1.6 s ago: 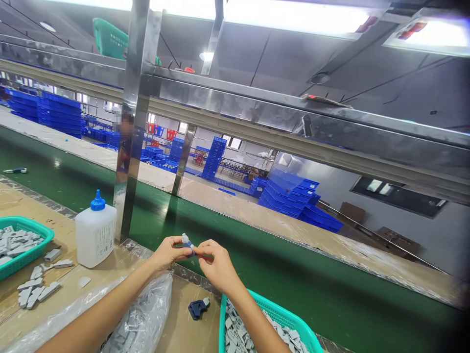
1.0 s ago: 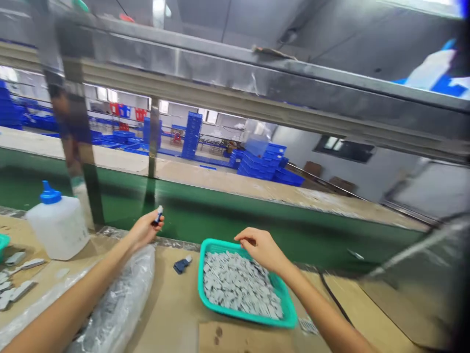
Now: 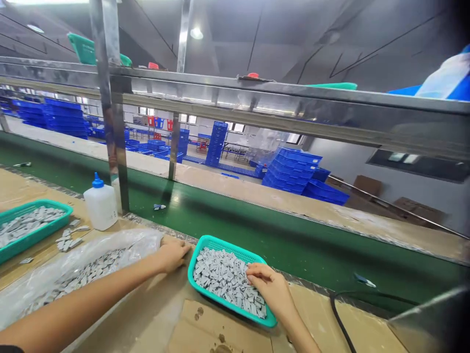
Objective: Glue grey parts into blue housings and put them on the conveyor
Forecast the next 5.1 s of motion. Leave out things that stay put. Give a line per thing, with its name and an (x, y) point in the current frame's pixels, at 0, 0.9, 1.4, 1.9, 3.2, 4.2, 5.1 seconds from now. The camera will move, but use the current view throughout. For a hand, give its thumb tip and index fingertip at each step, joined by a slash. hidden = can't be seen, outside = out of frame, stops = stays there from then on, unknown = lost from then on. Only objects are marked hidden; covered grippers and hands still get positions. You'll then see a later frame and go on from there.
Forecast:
blue housing with grey tip: (185, 267) (200, 323) (189, 317) (215, 309) (216, 315) (221, 329) (183, 245)
small grey part: hidden (226, 329) outside outside outside (227, 338) hidden
left hand: (188, 255)/(189, 247) (229, 323)/(217, 330) (209, 294)/(207, 289) (219, 316)/(218, 290) (222, 324)/(219, 313) (231, 343)/(226, 333) (192, 219)/(191, 214)
right hand: (252, 276)/(247, 277) (236, 339)/(223, 333) outside outside outside outside/(220, 344) (268, 299)/(260, 302)

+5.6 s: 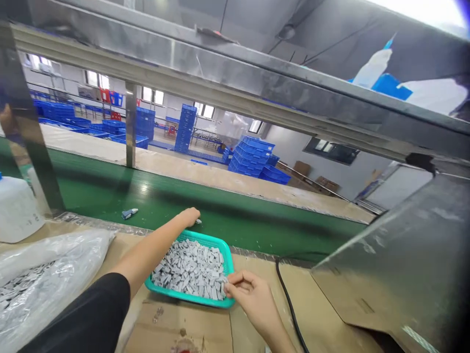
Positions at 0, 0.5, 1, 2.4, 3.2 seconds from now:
blue housing with grey tip: (197, 221) (154, 348) outside (128, 346) outside
small grey part: (224, 280) (182, 340) outside outside outside
left hand: (208, 209)/(207, 209) (181, 350)/outside outside outside/(141, 336) outside
right hand: (225, 286)/(229, 289) (192, 350)/outside outside outside outside

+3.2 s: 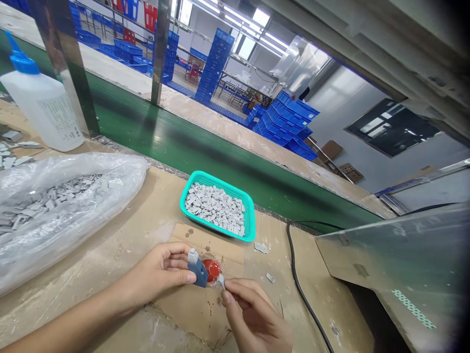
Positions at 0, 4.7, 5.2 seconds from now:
blue housing with grey tip: (198, 269) (47, 57) (47, 57)
white glue bottle with blue cap: (44, 108) (19, 65) (67, 117)
left hand: (198, 278)/(199, 267) (53, 110)/(21, 80) (77, 132)/(70, 130)

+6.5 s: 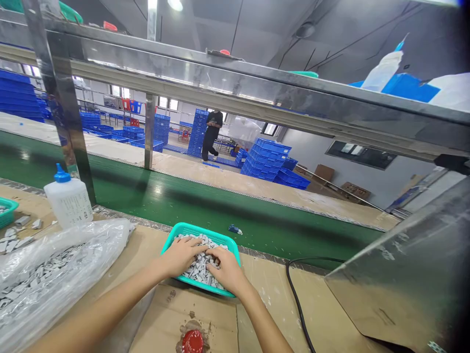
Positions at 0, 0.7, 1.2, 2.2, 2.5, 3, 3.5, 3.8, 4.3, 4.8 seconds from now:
blue housing with grey tip: (235, 229) (235, 229) (235, 229) (235, 229) (188, 214) (182, 245) (178, 279) (177, 290) (179, 290) (188, 321)
small grey part: hidden hidden hidden (206, 331) (201, 341) (198, 339) (193, 341) (192, 342) (205, 328) (204, 337)
left hand: (192, 255)/(209, 248) (194, 247)/(202, 238) (211, 282)/(209, 279) unknown
right hand: (209, 266)/(203, 254) (217, 257)/(211, 253) (209, 285)/(199, 284) (221, 336)/(210, 338) (213, 349)/(200, 350) (211, 348)/(199, 351) (206, 349)/(194, 352) (207, 350)/(196, 351) (214, 343)/(206, 343) (218, 350)/(205, 343)

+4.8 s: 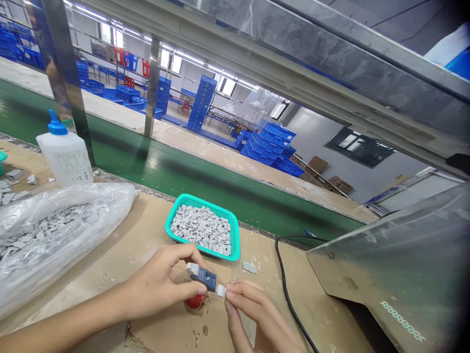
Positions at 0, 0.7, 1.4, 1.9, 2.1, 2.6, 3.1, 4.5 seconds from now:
blue housing with grey tip: (203, 277) (199, 278) (193, 259) (201, 264) (190, 254) (174, 183) (175, 176) (153, 173)
blue housing with grey tip: (309, 233) (309, 233) (309, 233) (309, 233) (309, 233) (309, 233) (309, 233) (173, 246)
small grey part: (222, 290) (211, 284) (189, 262) (194, 270) (186, 262) hidden hidden hidden
left hand: (203, 285)/(202, 277) (204, 290)/(201, 284) (192, 256)/(202, 246) (202, 271)/(211, 253) (199, 272)/(204, 238) (180, 192)/(175, 176) (183, 182)/(178, 168) (163, 253)/(162, 228)
right hand: (232, 300)/(226, 295) (221, 296)/(213, 287) (235, 300)/(247, 266) (234, 287)/(237, 260) (225, 248)/(218, 233) (221, 239)/(213, 231) (243, 234)/(236, 230) (279, 280)/(277, 271)

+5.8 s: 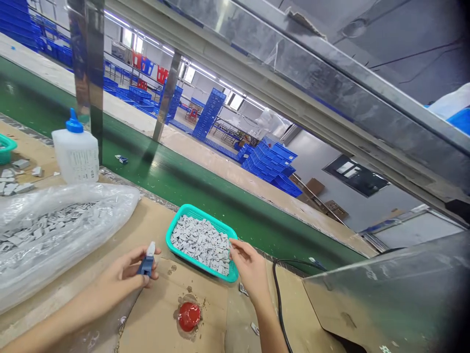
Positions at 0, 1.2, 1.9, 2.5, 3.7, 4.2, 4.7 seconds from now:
blue housing with grey tip: (148, 263) (155, 345) (153, 295) (162, 294) (162, 316) (168, 283) (179, 196)
small grey part: hidden (180, 346) (199, 315) (198, 314) (174, 320) hidden hidden
left hand: (153, 276)/(158, 252) (167, 351)/(159, 351) (160, 301)/(168, 281) (163, 302)/(173, 278) (171, 334)/(161, 321) (170, 292)/(180, 280) (184, 197)/(185, 194)
right hand: (229, 250)/(226, 245) outside (207, 326)/(201, 326) (208, 325)/(201, 324) (183, 330)/(175, 326) unknown

